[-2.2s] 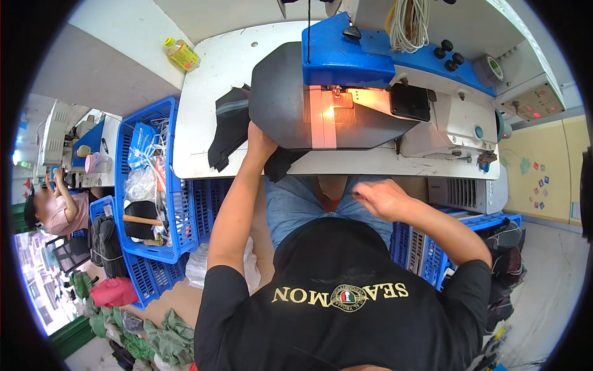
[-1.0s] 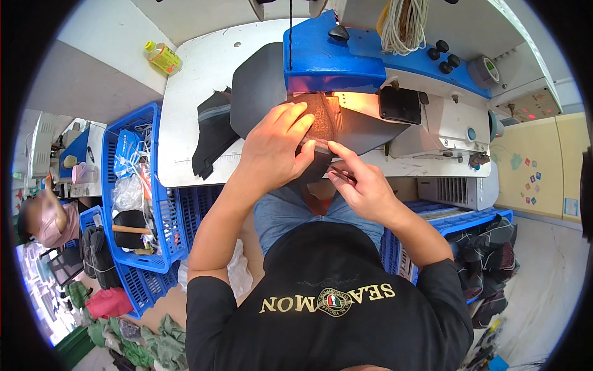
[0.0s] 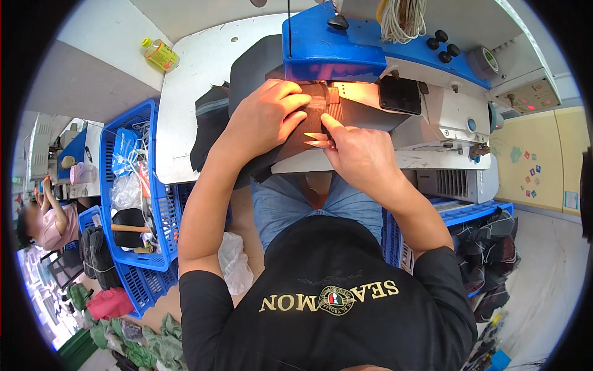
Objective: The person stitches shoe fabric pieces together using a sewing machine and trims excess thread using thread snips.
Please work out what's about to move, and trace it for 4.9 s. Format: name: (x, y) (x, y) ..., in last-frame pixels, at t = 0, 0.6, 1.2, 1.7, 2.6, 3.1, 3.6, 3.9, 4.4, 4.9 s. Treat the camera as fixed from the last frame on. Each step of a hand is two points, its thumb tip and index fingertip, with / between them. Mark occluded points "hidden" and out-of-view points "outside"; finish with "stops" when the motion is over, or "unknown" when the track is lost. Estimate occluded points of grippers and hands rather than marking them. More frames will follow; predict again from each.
metal thread snips: (322, 140) (327, 132) (324, 109) (315, 93) (305, 155) (305, 169) (337, 164) (336, 154) (325, 156) (317, 140)
black shoe fabric piece: (306, 107) (297, 97) (262, 92) (267, 81) (211, 123) stops
black shoe fabric piece: hidden hidden hidden hidden hidden (207, 127) (313, 136) (320, 127) (318, 124) (307, 108)
left hand: (298, 118)/(305, 99) (308, 108)/(303, 83) (286, 72)/(286, 52) (266, 83)/(270, 66) (266, 124)/(268, 113) (187, 135)/(189, 120) (303, 148)/(305, 116) (314, 132)/(308, 104) (303, 123)/(303, 103) (298, 113)/(300, 99)
right hand: (326, 145)/(328, 119) (328, 135)/(327, 110) (327, 120)/(340, 109) (315, 102)/(326, 97) (311, 160)/(309, 150) (313, 172)/(303, 159) (329, 166)/(325, 140) (333, 161)/(328, 130) (331, 163)/(326, 131) (326, 145)/(326, 121)

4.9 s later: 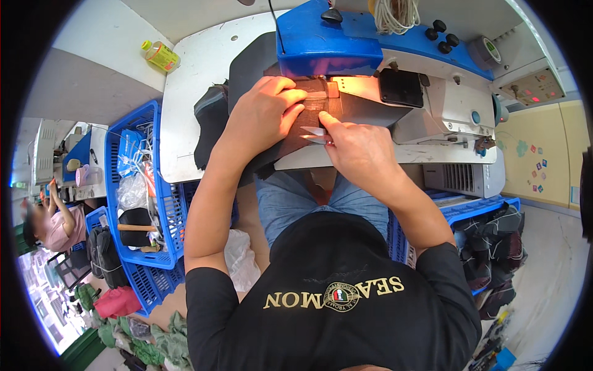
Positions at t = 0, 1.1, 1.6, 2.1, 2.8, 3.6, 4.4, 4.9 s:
metal thread snips: (318, 135) (330, 118) (317, 95) (325, 104) (334, 125) (336, 148) (339, 150) (333, 150)
black shoe fabric piece: (306, 104) (264, 104) (271, 87) (224, 99) (208, 117) stops
black shoe fabric piece: hidden hidden hidden hidden hidden (297, 131) (318, 123) (316, 127)
left hand: (298, 109)/(300, 95) (305, 80)/(293, 54) (266, 78)/(270, 61) (221, 86)/(228, 72) (275, 114)/(271, 100) (270, 137)/(278, 116) (311, 131)/(308, 106) (309, 134)/(305, 108)
right hand: (327, 140)/(327, 116) (327, 126)/(339, 111) (319, 107)/(330, 97) (320, 113)/(330, 99) (333, 129)/(334, 118) (331, 154)/(322, 130) (336, 158)/(333, 126) (334, 157)/(330, 131)

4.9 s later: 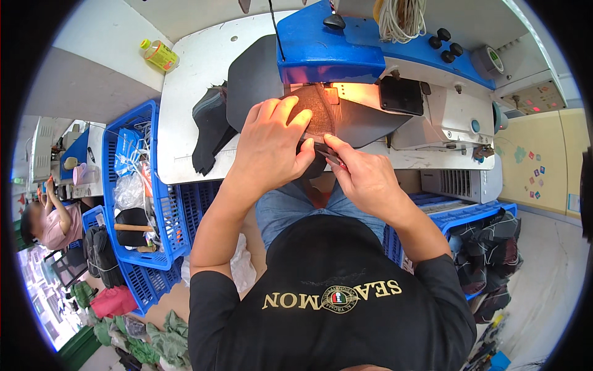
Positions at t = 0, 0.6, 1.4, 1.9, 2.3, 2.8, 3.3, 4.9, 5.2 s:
metal thread snips: (332, 156) (334, 158) (317, 132) (319, 131) (327, 125) (317, 98) (320, 138) (315, 153) (319, 169)
black shoe fabric piece: (315, 133) (315, 129) (310, 102) (299, 95) (266, 102) (276, 91) (205, 117) (208, 125) (208, 125)
black shoe fabric piece: hidden hidden hidden hidden hidden hidden hidden (271, 161) (193, 152)
left hand: (308, 140)/(305, 113) (304, 133)/(305, 109) (297, 118)/(300, 95) (302, 102)/(301, 76) (303, 73)/(292, 54) (272, 88)/(272, 67) (205, 105)/(208, 93) (250, 122)/(253, 116) (175, 151)/(179, 136)
right hand: (333, 163)/(329, 137) (334, 161)/(331, 131) (328, 138)/(326, 114) (329, 134)/(323, 110) (322, 133)/(330, 113) (317, 108)/(329, 102) (319, 145)/(326, 133) (317, 155)/(316, 144) (319, 171)/(312, 148)

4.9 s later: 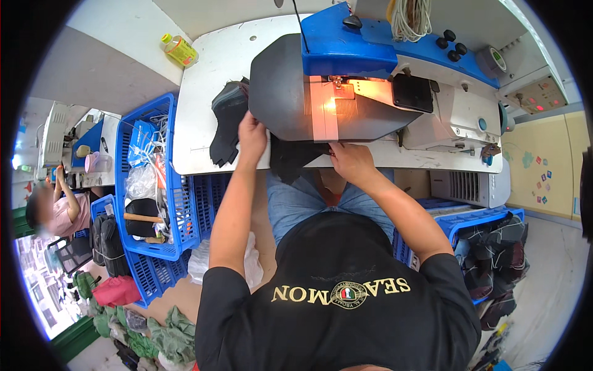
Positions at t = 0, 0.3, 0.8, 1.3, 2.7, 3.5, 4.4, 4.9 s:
metal thread snips: (330, 151) (334, 164) (357, 155) (354, 151) (337, 140) (341, 127) (338, 96) (342, 104)
black shoe fabric piece: (287, 156) (223, 131) (331, 123) (332, 116) (330, 102) (317, 89) (297, 83) (242, 100)
left hand: (268, 117)/(272, 112) (196, 136)/(202, 122) (329, 137)/(324, 106) (329, 127)/(326, 100) (317, 114)/(321, 100) (327, 104)/(324, 76) (285, 76)/(288, 59) (235, 90)/(243, 79)
right hand: (332, 153)/(331, 142) (334, 166)/(329, 143) (347, 159)/(343, 135) (350, 157)/(346, 128) (342, 146)/(343, 119) (342, 130)/(343, 109) (337, 105)/(347, 97) (336, 111)/(347, 102)

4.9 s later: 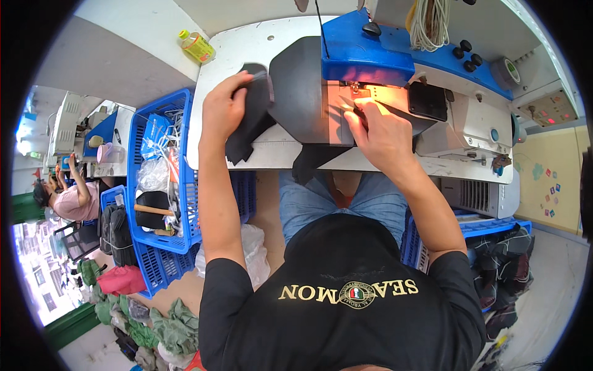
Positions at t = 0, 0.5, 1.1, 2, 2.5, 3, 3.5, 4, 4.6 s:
metal thread snips: (353, 109) (348, 168) (345, 154) (359, 172) (371, 153) (359, 155) (343, 142) (347, 131) (353, 134)
black shoe fabric piece: hidden hidden hidden (312, 132) (342, 126) (342, 121) (344, 105) (348, 99) (325, 95)
left hand: (247, 91)/(255, 80) (275, 111)/(273, 95) (306, 124)/(303, 114) (278, 139)/(287, 130) (337, 133)/(336, 105) (331, 127)/(335, 106) (330, 117)/(333, 103) (333, 121)/(332, 93) (334, 93)/(332, 74)
right hand: (347, 115)/(358, 106) (352, 171)/(351, 163) (347, 158)/(347, 148) (350, 170)/(341, 148) (361, 154)/(355, 138) (359, 159)/(354, 135) (351, 147)/(353, 124) (355, 139)/(355, 117) (351, 138)/(363, 125)

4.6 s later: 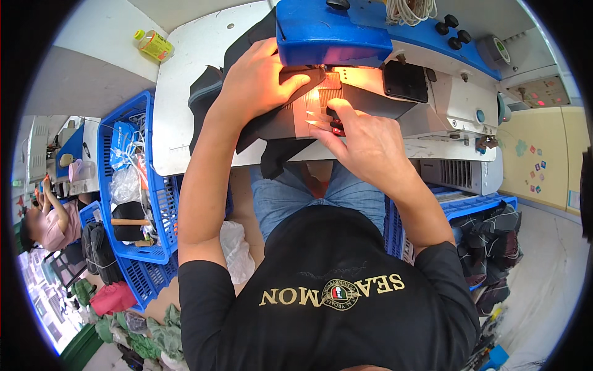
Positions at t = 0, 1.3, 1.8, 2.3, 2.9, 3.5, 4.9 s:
metal thread snips: (326, 122) (315, 156) (331, 139) (338, 135) (332, 169) (335, 137) (319, 110)
black shoe fabric piece: (287, 85) (194, 102) (205, 107) stops
black shoe fabric piece: hidden hidden hidden hidden (207, 145) (316, 115) (305, 89)
left hand: (304, 78)/(300, 58) (196, 93)/(198, 83) (202, 92)/(186, 85) (264, 118)/(265, 104) (199, 151)/(205, 129) (313, 120)/(308, 90) (305, 110)/(302, 75)
right hand: (325, 127)/(338, 112) (316, 162)/(326, 144) (326, 142)/(330, 138) (325, 132)/(324, 129) (326, 167)/(314, 143) (333, 144)/(330, 117) (329, 116)/(324, 94)

